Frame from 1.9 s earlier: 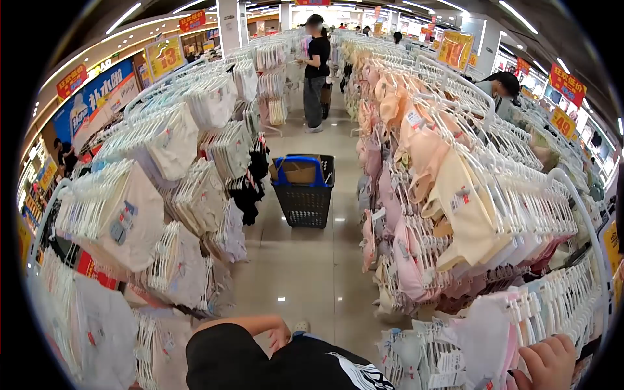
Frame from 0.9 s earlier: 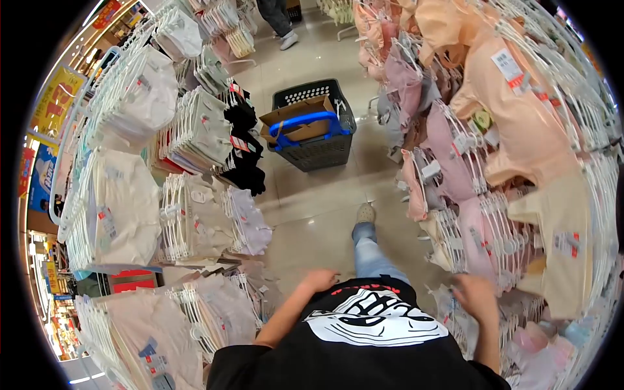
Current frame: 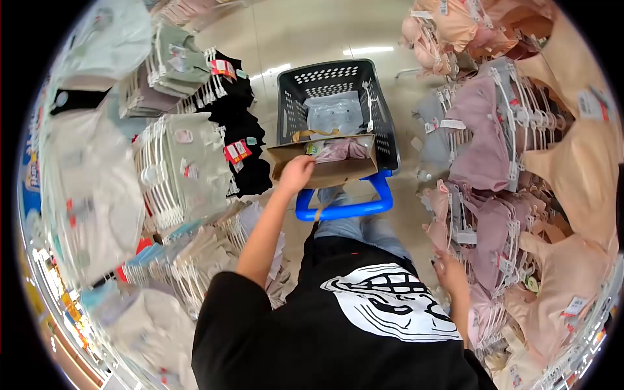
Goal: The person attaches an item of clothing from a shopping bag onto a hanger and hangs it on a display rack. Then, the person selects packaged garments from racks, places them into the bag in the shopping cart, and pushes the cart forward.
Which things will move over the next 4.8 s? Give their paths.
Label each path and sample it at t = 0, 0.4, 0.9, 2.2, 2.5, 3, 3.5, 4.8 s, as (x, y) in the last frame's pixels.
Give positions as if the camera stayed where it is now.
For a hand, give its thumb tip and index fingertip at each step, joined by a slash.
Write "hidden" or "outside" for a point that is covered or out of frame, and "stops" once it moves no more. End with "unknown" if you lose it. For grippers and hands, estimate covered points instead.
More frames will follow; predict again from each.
light pink bra: (339, 149) hidden hidden (476, 308) (452, 338) (452, 320) (440, 300) (433, 322)
left hand: (311, 167)/(312, 164) (322, 161)/(322, 151) (322, 165)/(323, 157) (478, 318)/(482, 313) (460, 346)/(468, 350) (474, 338)/(476, 344) (473, 339)/(474, 346) (464, 271)/(466, 276)
right hand: (433, 266)/(437, 253) (396, 249)/(396, 238) (372, 284)/(370, 282) (438, 333)/(456, 327) (449, 345)/(467, 343) (433, 327)/(457, 326) (421, 299)/(445, 297) (425, 356)/(432, 354)

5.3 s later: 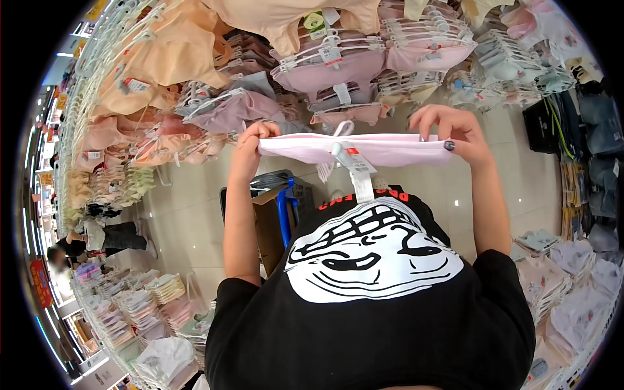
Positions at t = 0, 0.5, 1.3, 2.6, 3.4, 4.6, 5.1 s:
light pink bra: (353, 150) (330, 158) (355, 134) (391, 141) (325, 172) (370, 211) (360, 207)
white plastic clip hanger: hidden hidden hidden hidden (221, 198) (248, 190) (239, 193)
left hand: (260, 141)/(261, 142) (235, 155)/(234, 164) (307, 192)/(320, 166) (370, 214)/(382, 208) (262, 178)/(261, 174) (269, 186)/(268, 187) (264, 196)/(261, 198)
right hand: (447, 146)/(450, 147) (414, 152)/(419, 160) (411, 140)/(403, 119) (417, 98)/(416, 86) (389, 173)/(387, 163) (389, 223)/(385, 215) (384, 224)/(381, 218)

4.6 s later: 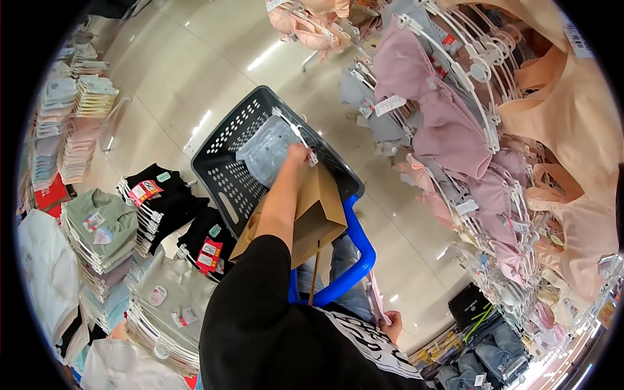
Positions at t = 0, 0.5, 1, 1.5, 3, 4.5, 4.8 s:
light pink bra: (376, 295) (373, 284) (381, 292) (384, 294) (379, 295) (484, 341) (467, 364)
white plastic clip hanger: (294, 132) (286, 128) (296, 136) (306, 145) (308, 150) (500, 369) (495, 368)
left hand: (310, 148)/(309, 148) (299, 156)/(296, 155) (304, 161)/(298, 163) (313, 168)/(308, 174) (322, 162)/(321, 164) (493, 340)/(493, 334) (490, 340)/(488, 340)
right hand: (381, 320)/(386, 314) (378, 317)/(379, 310) (385, 319)/(386, 316) (389, 317)/(389, 316) (385, 317)/(384, 315) (490, 342)/(491, 337) (488, 355)/(488, 350)

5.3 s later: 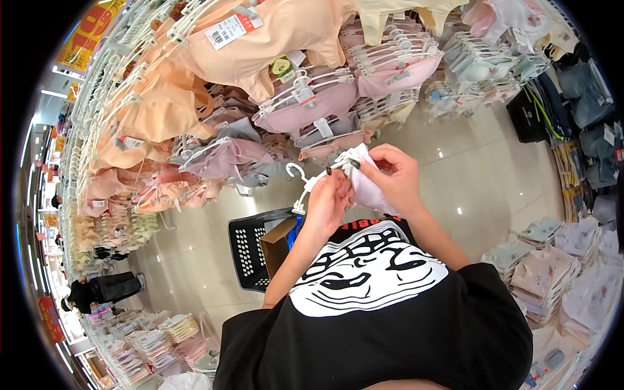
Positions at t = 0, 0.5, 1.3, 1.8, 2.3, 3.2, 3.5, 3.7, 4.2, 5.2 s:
light pink bra: (369, 187) (345, 198) (345, 196) (345, 199) (347, 200) (352, 201) (349, 202) stops
white plastic clip hanger: (314, 181) (326, 172) (322, 171) (328, 172) (285, 215) stops
left hand: (332, 171)/(342, 182) (325, 178)/(325, 164) (318, 170)/(319, 166) (319, 168)/(321, 168) (330, 169)/(328, 173) (338, 167)/(335, 171) (338, 168)/(335, 170) (336, 168)/(333, 171) (337, 167)/(331, 173) (338, 171)/(333, 177)
right hand: (361, 166)/(363, 160) (341, 179)/(340, 174) (352, 173)/(349, 167) (353, 176)/(350, 169) (355, 177)/(351, 167) (354, 177)/(353, 170) (346, 187)/(350, 177) (346, 187)/(350, 181) (345, 185)/(351, 179) (346, 176)/(349, 176)

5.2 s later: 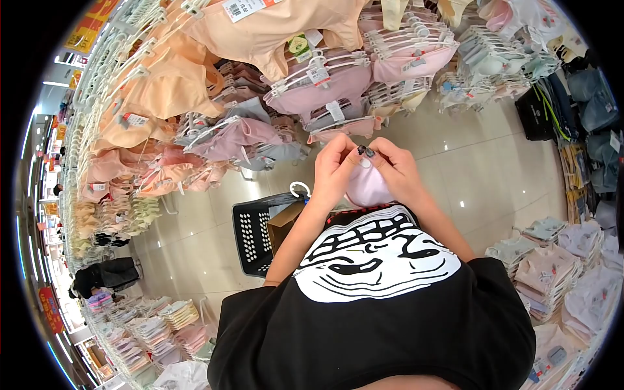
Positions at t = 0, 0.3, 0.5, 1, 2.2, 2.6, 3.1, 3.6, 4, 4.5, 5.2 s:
light pink bra: (368, 184) (364, 185) (364, 181) (401, 153) (427, 168) (416, 171) (406, 159) (387, 161) (383, 180) (375, 168) (367, 165)
white plastic clip hanger: (303, 191) (303, 181) (306, 164) (367, 130) (425, 119) (423, 114) (409, 119) (402, 145) (364, 156) (357, 152) (356, 151)
left hand: (359, 150)/(353, 156) (355, 150)/(352, 153) (357, 153)/(353, 149) (349, 175)/(351, 180) (367, 158)/(371, 149) (362, 160)/(364, 148) (335, 148)/(333, 148) (346, 156)/(342, 156) (357, 165)/(355, 160) (352, 157)/(354, 146) (347, 158)/(353, 146)
right hand: (369, 155)/(370, 155) (365, 166)/(368, 160) (363, 165)/(366, 157) (426, 131)/(424, 125) (500, 128)/(495, 118) (483, 133)/(476, 126) (474, 130)/(467, 122) (449, 132)/(458, 116) (375, 157)/(370, 147) (383, 150)/(379, 141) (379, 151)/(376, 143)

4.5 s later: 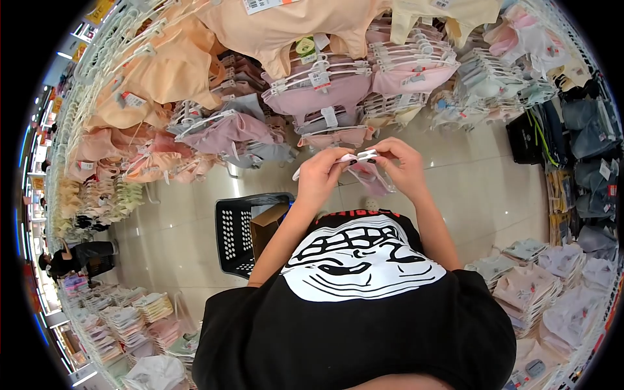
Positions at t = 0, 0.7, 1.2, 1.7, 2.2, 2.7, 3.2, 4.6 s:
light pink bra: (368, 175) (360, 172) (363, 171) (361, 174) (365, 177) (335, 152) (347, 158) (368, 173)
white plastic clip hanger: (351, 158) (350, 157) (350, 157) (358, 154) (354, 153) (349, 123) (348, 118) (359, 160)
left hand: (346, 162)/(349, 152) (341, 163)/(349, 152) (338, 166)/(348, 153) (338, 163)/(350, 151) (349, 159)/(351, 150) (283, 135)/(282, 131) (278, 141)/(281, 138) (358, 156)/(361, 141)
right hand: (377, 159)/(374, 150) (373, 159)/(370, 151) (370, 158)/(371, 150) (370, 158)/(368, 150) (369, 156)/(366, 146) (405, 137)/(413, 118) (406, 144)/(407, 139) (384, 157)/(381, 155)

